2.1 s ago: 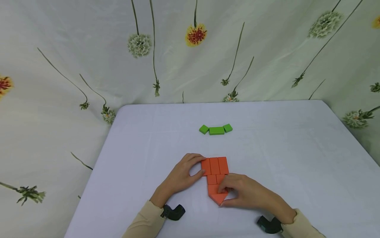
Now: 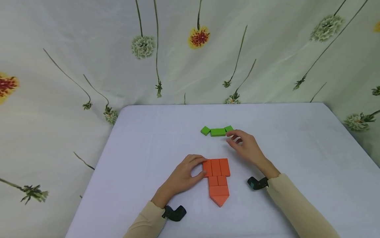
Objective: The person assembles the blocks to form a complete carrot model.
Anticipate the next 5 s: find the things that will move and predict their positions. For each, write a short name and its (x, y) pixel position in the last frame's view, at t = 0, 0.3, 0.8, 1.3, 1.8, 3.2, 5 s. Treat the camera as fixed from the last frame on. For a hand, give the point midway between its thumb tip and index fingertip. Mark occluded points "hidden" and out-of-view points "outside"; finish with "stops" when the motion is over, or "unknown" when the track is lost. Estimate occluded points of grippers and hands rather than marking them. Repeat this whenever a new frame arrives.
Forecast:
green rectangular block: (218, 132) (218, 132) (218, 132) (218, 132) (218, 133) (215, 151) (214, 155)
right hand: (219, 138) (218, 134) (216, 131) (214, 132) (213, 134) (212, 150) (213, 152)

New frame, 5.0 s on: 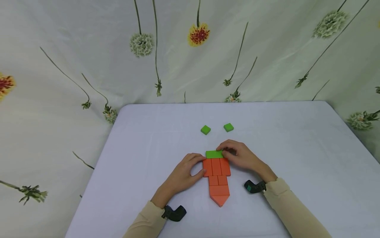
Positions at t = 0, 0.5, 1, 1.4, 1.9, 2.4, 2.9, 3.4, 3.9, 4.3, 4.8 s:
small green square block: (229, 127) (229, 127) (229, 127) (229, 127) (227, 131) (224, 140) (223, 146) stops
right hand: (213, 151) (216, 139) (221, 127) (222, 128) (221, 132) (217, 140) (216, 147) (216, 147) (213, 138) (208, 130) (202, 130)

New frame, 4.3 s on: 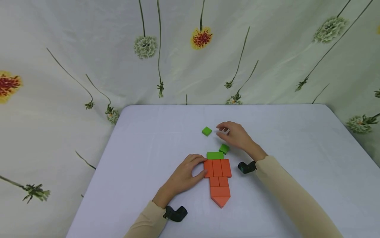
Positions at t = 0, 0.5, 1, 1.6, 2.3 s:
small green square block: (207, 132) (207, 131) (207, 131) (206, 139) (204, 147)
right hand: (210, 132) (203, 131) (202, 132) (201, 139) (199, 145)

